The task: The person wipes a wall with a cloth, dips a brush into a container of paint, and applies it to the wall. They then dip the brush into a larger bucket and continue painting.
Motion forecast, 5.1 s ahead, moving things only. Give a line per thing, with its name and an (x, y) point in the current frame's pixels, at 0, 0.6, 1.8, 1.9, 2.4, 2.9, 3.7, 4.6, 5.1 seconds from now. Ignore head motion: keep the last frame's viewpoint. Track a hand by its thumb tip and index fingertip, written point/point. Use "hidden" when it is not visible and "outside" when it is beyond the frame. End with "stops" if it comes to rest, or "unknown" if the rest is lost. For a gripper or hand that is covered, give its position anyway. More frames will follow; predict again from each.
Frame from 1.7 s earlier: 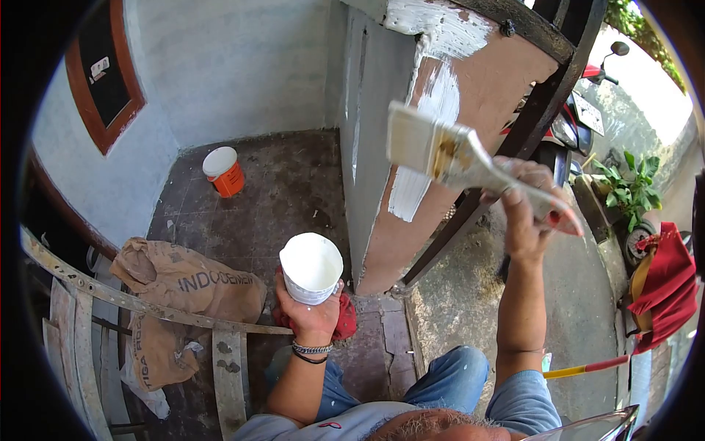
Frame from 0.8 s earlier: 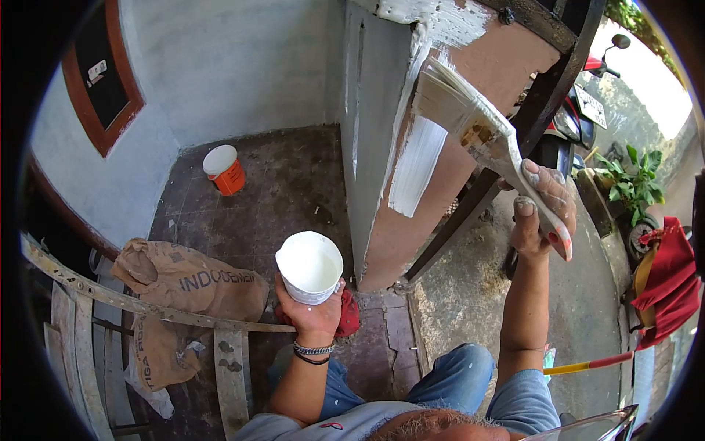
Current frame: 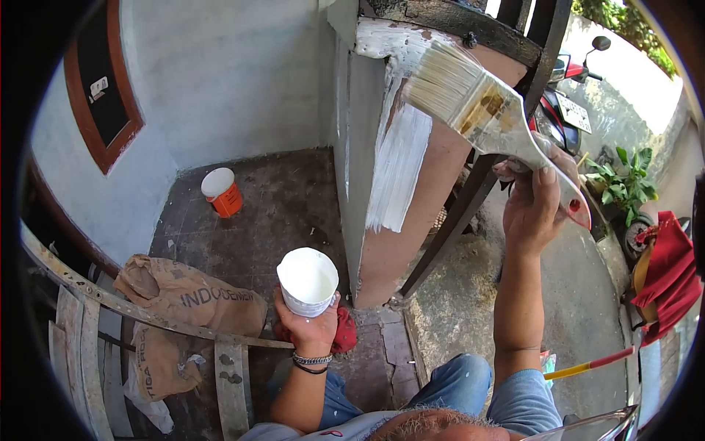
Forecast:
wide paintbrush: (496, 121) (488, 106) (419, 214) (450, 188) (400, 279) (495, 196) (478, 211) (483, 150) (497, 126)
small white paint container: (307, 282) (303, 282) (305, 278) (305, 279) (288, 284) (299, 284) (309, 282) (315, 282) (317, 281)
right hand: (544, 169)/(534, 142) (534, 150)/(517, 133) (438, 247)/(428, 243) (458, 240)/(451, 225) (416, 309)/(404, 295) (499, 235)/(509, 214) (486, 232)/(486, 210) (487, 205)/(484, 184) (501, 172)/(497, 154)

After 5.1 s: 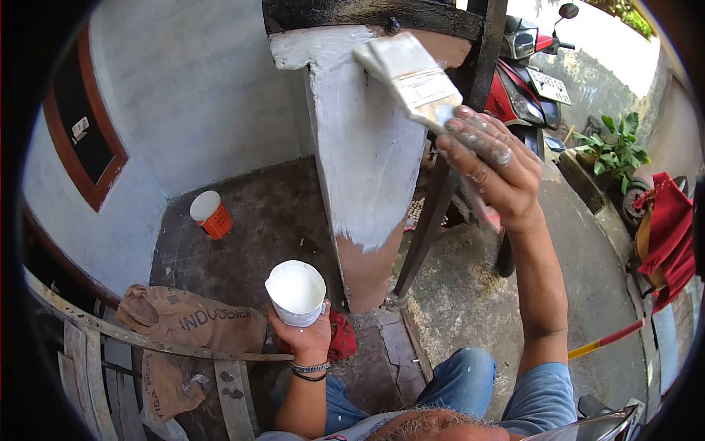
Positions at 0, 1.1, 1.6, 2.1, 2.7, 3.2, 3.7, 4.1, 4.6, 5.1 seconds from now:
wide paintbrush: (435, 110) (402, 193) (449, 119) (409, 201) (485, 148) (430, 247) (479, 145) (500, 140) (428, 138) (373, 303)
small white paint container: (296, 292) (293, 292) (301, 292) (301, 294) (303, 296) (298, 295) (303, 296) (303, 296) (300, 296) (269, 296)
left hand: (267, 305)/(287, 282) (264, 304)/(284, 281) (270, 303)/(290, 282) (271, 303)/(291, 281) (273, 306)/(296, 281) (271, 307)/(292, 282) (274, 306)/(294, 283) (273, 305)/(293, 283) (271, 306)/(294, 281) (249, 311)/(267, 282)
right hand: (449, 160)/(437, 142) (424, 234)/(417, 223) (451, 171)/(450, 149) (418, 242)/(410, 229) (493, 171)/(499, 147) (438, 271)/(439, 256) (488, 177)/(500, 158) (497, 170)/(512, 147) (429, 183)/(427, 164) (391, 322)/(380, 315)

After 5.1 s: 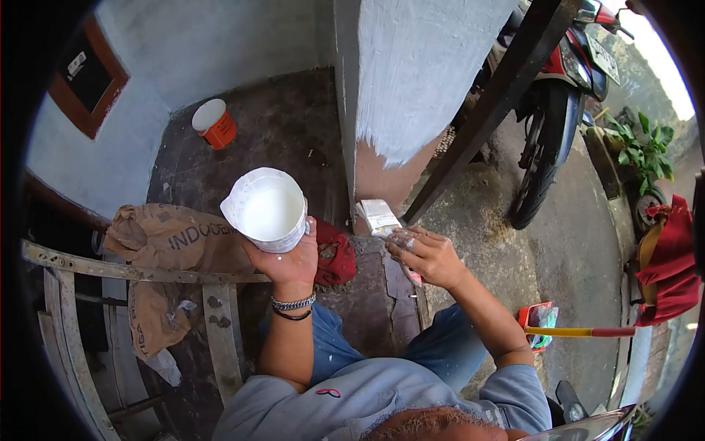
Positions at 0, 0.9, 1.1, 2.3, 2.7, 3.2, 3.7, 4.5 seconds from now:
wide paintbrush: (388, 229) (380, 199) (404, 181) (422, 212) (423, 208) (455, 213) (546, 138) (567, 40)
small white paint container: (267, 209) (267, 208) (267, 208) (368, 219) (370, 217) (359, 211) (352, 211) (345, 216)
left hand: (241, 228)/(266, 192) (239, 226)/(267, 191) (240, 226)/(268, 193) (321, 217)/(360, 193) (323, 216)/(356, 192) (312, 217)/(343, 194) (312, 214)/(346, 192) (304, 220)/(337, 194)
right hand: (405, 255)/(394, 244) (391, 227)/(387, 213) (406, 217)/(407, 206) (445, 217)/(454, 198) (443, 223)/(449, 201) (502, 249)/(506, 224) (557, 223)/(565, 197) (559, 95)/(574, 85)

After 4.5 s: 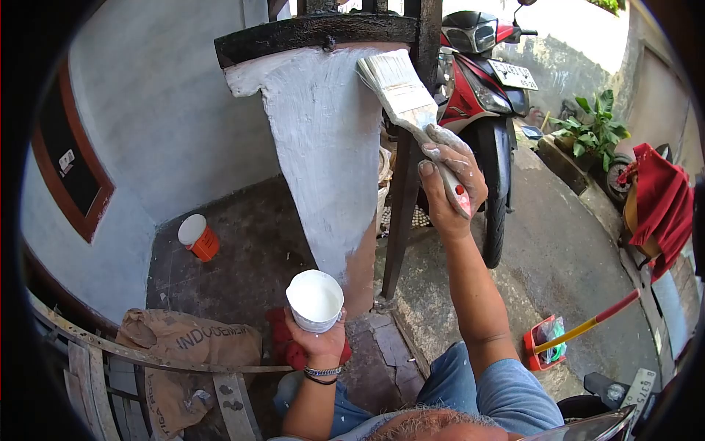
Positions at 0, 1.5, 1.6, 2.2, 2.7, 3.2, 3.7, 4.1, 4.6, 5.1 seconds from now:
wide paintbrush: (416, 116) (420, 105) (423, 103) (424, 128) (371, 119) (388, 100) (414, 99) (432, 110) (403, 116) (354, 150)
small white paint container: (315, 301) (315, 300) (315, 300) (310, 301) (309, 301) (310, 300) (310, 299) (308, 300) (303, 301) (295, 301)
left hand: (284, 309)/(305, 286) (284, 308)/(304, 286) (285, 307)/(304, 286) (282, 309)/(303, 286) (280, 310)/(301, 288) (281, 308)/(302, 287) (281, 308)/(300, 285) (279, 309)/(300, 285) (275, 311)/(295, 287) (265, 311)/(282, 287)
right hand: (424, 162)/(430, 149) (431, 153)/(439, 139) (434, 152)/(442, 139) (428, 184)/(438, 166) (397, 172)/(398, 151) (417, 150)/(418, 132) (440, 149)/(441, 128) (445, 157)/(456, 142) (412, 166)/(420, 148) (366, 215)/(374, 193)

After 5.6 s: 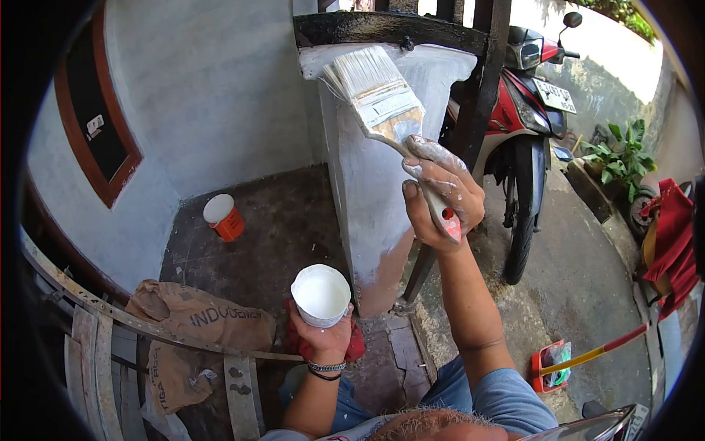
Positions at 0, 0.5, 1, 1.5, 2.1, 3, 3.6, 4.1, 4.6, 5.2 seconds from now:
wide paintbrush: (393, 119) (416, 116) (425, 219) (401, 284) (426, 248) (418, 264) (386, 322) (387, 341) (397, 285) (384, 293)
small white paint container: (321, 294) (320, 296) (302, 295) (283, 296) (272, 293) stops
left hand: (288, 303)/(309, 280) (286, 303)/(308, 280) (277, 306)/(300, 280) (266, 305)/(290, 277) (259, 304)/(280, 276) (259, 299)/(280, 274) (258, 301)/(277, 274) stops
right hand: (410, 181)/(414, 163) (428, 172)/(434, 154) (433, 265)/(434, 255) (405, 311)/(404, 300) (429, 281)/(432, 270) (423, 291)/(423, 282) (406, 347)/(394, 336) (395, 354)/(387, 350) (403, 305)/(401, 294) (391, 312)/(385, 313)

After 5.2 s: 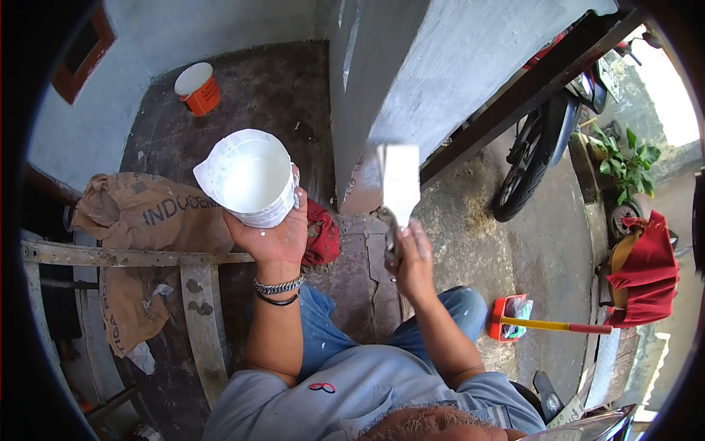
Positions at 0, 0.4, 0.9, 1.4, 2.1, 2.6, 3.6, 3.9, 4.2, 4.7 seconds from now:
wide paintbrush: (400, 198) (388, 200) (434, 135) (390, 205) (395, 218) (461, 193) (429, 201) (426, 196) (385, 216) (379, 224)
small white paint container: (248, 178) (245, 180) (245, 181) (246, 180) (292, 185) (356, 199) (352, 197) (336, 190) (280, 179) (260, 179)
left hand: (222, 194)/(256, 155) (217, 198)/(251, 157) (219, 199)/(255, 157) (220, 198)/(255, 158) (263, 196)/(300, 168) (309, 196)/(346, 177) (308, 193)/(346, 171) (293, 195)/(330, 172) (251, 193)/(289, 159) (238, 194)/(273, 159)
right hand: (405, 226)/(395, 225) (391, 224)/(384, 226) (431, 167)/(429, 161) (392, 224)/(387, 228) (404, 242)/(396, 242) (507, 213)/(501, 181) (471, 209)/(462, 207) (449, 220)/(439, 225) (398, 238)/(392, 246) (385, 242)/(381, 246)

